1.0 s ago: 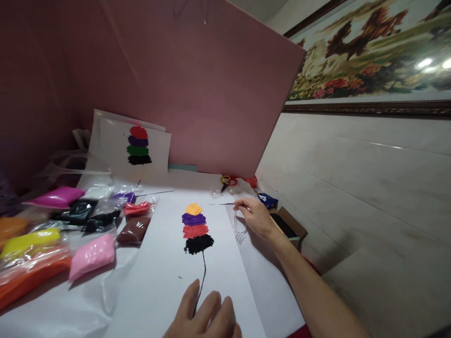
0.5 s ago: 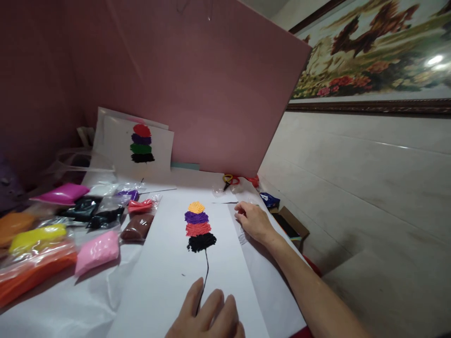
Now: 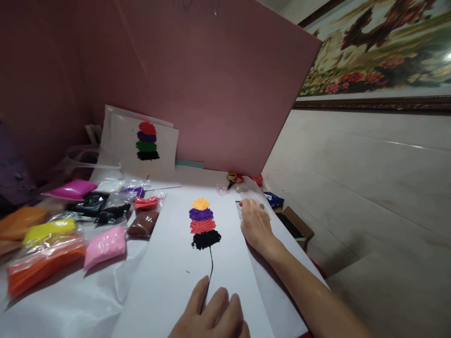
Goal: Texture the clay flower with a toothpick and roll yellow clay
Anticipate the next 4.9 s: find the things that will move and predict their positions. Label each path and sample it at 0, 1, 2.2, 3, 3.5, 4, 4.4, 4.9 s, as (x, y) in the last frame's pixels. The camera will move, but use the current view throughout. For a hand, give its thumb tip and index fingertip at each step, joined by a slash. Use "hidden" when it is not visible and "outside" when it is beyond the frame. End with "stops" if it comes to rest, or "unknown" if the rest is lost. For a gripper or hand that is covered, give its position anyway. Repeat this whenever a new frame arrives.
wooden toothpick: (214, 230) (211, 232) (209, 234) (207, 236) (205, 236) (203, 237) stops
right hand: (252, 214)/(240, 210) (214, 229)/(215, 229) (214, 230)/(215, 229) (211, 232)/(215, 231) (210, 233)/(213, 232) (208, 234)/(211, 233) stops

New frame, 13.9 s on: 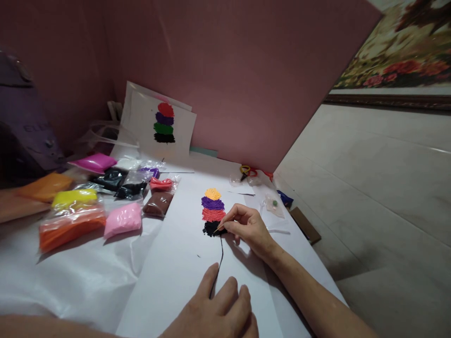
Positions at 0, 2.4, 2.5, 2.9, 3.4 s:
wooden toothpick: (218, 229) (232, 215) stops
right hand: (224, 225)/(226, 224) (235, 210)/(237, 207) (235, 211)/(237, 207) (237, 211)/(237, 208) (239, 213)/(240, 211)

